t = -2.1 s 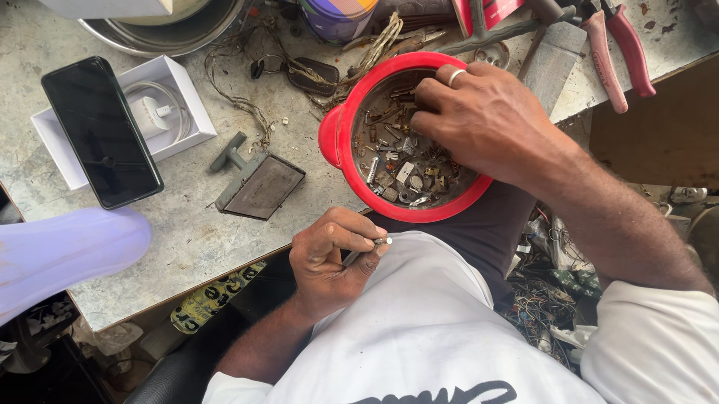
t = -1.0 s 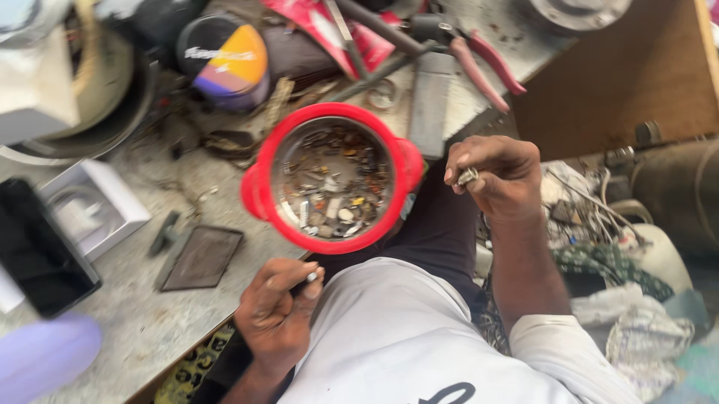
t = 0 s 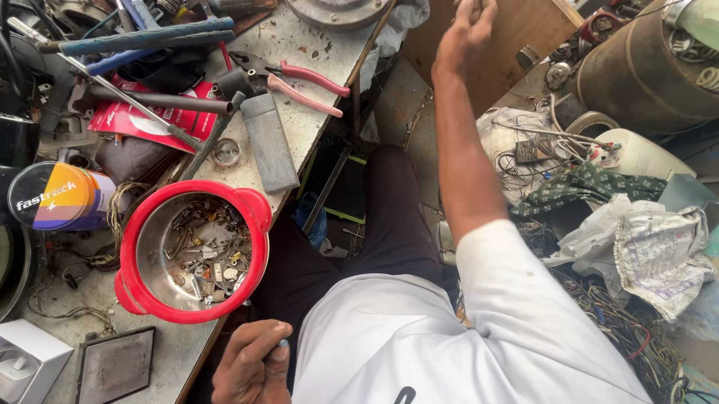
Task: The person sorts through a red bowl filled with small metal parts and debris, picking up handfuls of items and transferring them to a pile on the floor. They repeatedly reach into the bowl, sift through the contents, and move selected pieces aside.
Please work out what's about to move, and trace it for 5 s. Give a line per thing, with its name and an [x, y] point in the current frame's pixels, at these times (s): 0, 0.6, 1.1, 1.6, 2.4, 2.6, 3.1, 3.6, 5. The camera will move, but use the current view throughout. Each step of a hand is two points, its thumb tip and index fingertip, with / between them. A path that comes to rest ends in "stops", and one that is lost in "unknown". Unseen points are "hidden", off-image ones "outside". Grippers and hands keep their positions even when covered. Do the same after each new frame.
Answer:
slim metal bolt with a bright tip: [282, 346] [351, 246] hidden hidden hidden hidden hidden hidden hidden
left hand: [287, 336]/[283, 323] [352, 252]/[340, 237] [317, 296]/[311, 283] [291, 316]/[291, 310] [265, 343]/[260, 332] [265, 344]/[260, 330] [263, 344]/[260, 331] [227, 368]/[258, 351] [220, 326]/[241, 336]
right hand: outside [361, 234]/[356, 225] outside unknown

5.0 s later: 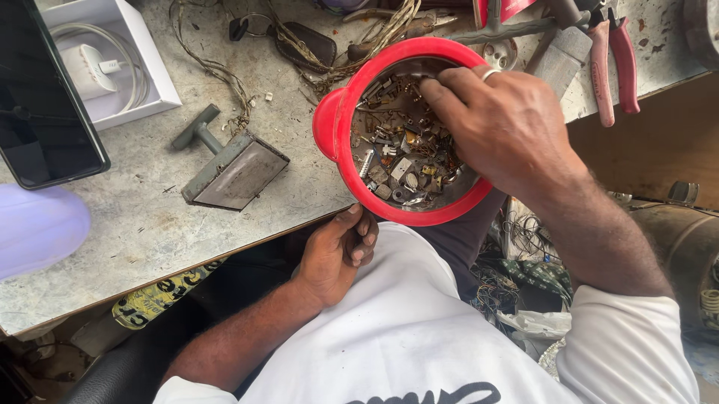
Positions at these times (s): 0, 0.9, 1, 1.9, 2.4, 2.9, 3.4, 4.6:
left hand: [353, 203]/[358, 230] [352, 203]/[359, 231] [353, 203]/[360, 231] [361, 206]/[367, 233] [362, 205]/[366, 231] [368, 209]/[373, 236] [369, 210]/[373, 237] [394, 212]/[379, 245]
right hand: [461, 115]/[436, 83] [458, 118]/[439, 92] [456, 118]/[434, 95] [452, 89]/[463, 81] [447, 89]/[453, 84] [449, 85]/[446, 84] [454, 85]/[452, 80] [471, 112]/[450, 96]

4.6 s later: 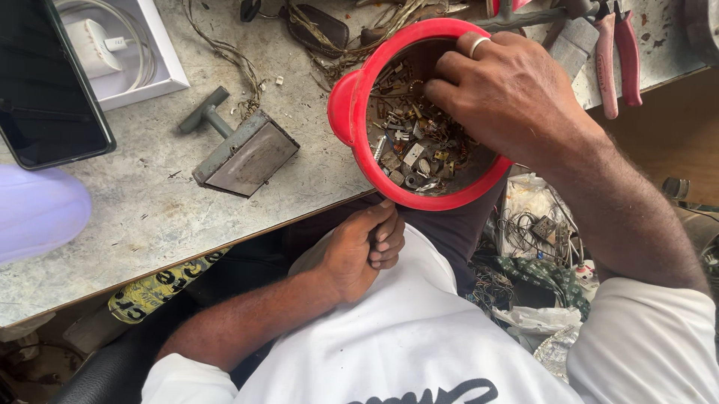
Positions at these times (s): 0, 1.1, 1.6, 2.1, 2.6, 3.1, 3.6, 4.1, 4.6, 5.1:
left hand: [388, 203]/[374, 237] [386, 210]/[376, 249] [382, 207]/[372, 246] [379, 206]/[372, 244] [378, 206]/[382, 239] [377, 210]/[403, 230] [374, 210]/[359, 249] [368, 206]/[356, 243] [367, 206]/[356, 244] [369, 207]/[377, 232]
right hand: [462, 100]/[441, 84] [470, 100]/[448, 88] [452, 96]/[453, 79] [467, 70]/[459, 54] [453, 77]/[452, 70] [443, 262]/[420, 241] [479, 90]/[459, 75] [480, 92]/[467, 82] [484, 113]/[471, 104] [515, 132]/[513, 122]

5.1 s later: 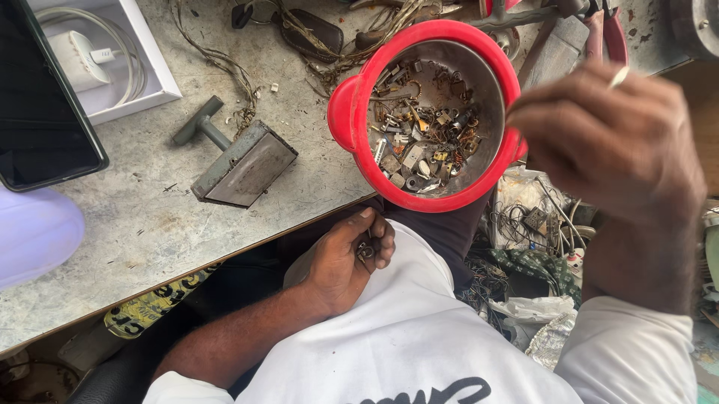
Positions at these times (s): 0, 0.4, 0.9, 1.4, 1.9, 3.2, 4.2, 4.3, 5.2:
left hand: [366, 209]/[375, 234] [371, 210]/[385, 238] [364, 208]/[352, 251] [352, 205]/[342, 246] stops
right hand: [514, 133]/[512, 124] [444, 246]/[430, 228] [483, 92]/[472, 78] [448, 90]/[425, 55] [441, 89]/[432, 76] [430, 93]/[412, 78] [420, 91]/[403, 73] [419, 89]/[405, 73] [417, 91]/[412, 83]

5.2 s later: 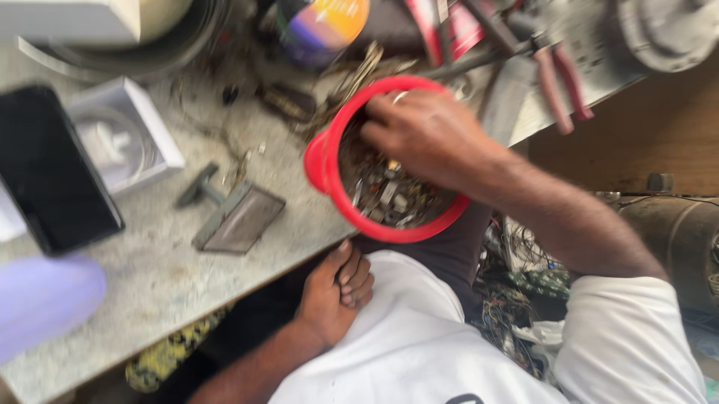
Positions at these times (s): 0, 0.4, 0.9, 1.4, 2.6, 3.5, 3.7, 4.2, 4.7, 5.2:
left hand: [345, 240]/[339, 277] [346, 241]/[340, 277] [347, 238]/[341, 273] [337, 239]/[331, 277] [334, 239]/[329, 277] [355, 226]/[347, 264] [360, 225]/[351, 263] [363, 226]/[353, 264] [329, 229]/[360, 227] [326, 223]/[365, 217]
right hand: [384, 138]/[379, 132] [386, 142]/[383, 134] [392, 136]/[390, 128] [392, 127]/[373, 112] [405, 128]/[386, 112] [406, 130]/[395, 101] [415, 129]/[399, 102] [416, 122]/[416, 98] [414, 201]/[408, 180] [395, 247]/[362, 227]

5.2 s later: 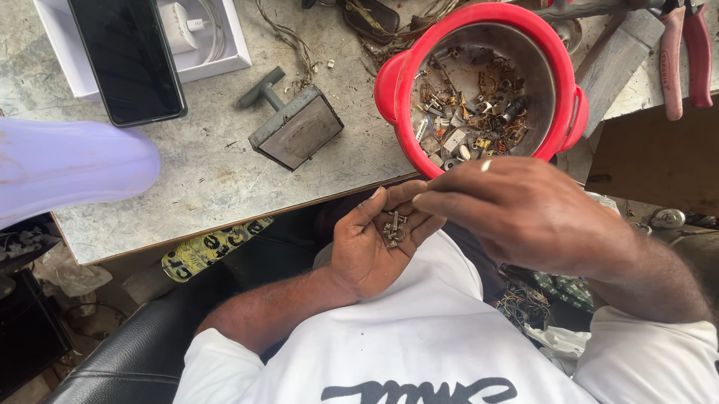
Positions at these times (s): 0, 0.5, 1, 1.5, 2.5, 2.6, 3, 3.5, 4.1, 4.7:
handful of small screws and washers: [393, 228] [398, 227] [388, 230] hidden hidden hidden [371, 231] [383, 235] hidden hidden
left hand: [377, 188]/[420, 188] [381, 186]/[428, 187] [396, 185]/[390, 221] [383, 189]/[369, 231] [374, 187]/[364, 227] [373, 187]/[365, 225] [379, 187]/[374, 219] [388, 188]/[388, 222] [376, 188]/[367, 226] [375, 188]/[366, 226]
right hand: [452, 223]/[423, 196] [444, 254]/[414, 237] [550, 202]/[548, 205] [516, 110]/[504, 92] [464, 131]/[444, 101] [458, 134]/[441, 103] [464, 127]/[469, 110] [453, 152]/[443, 137] [453, 111]/[437, 98] [452, 85]/[441, 73]

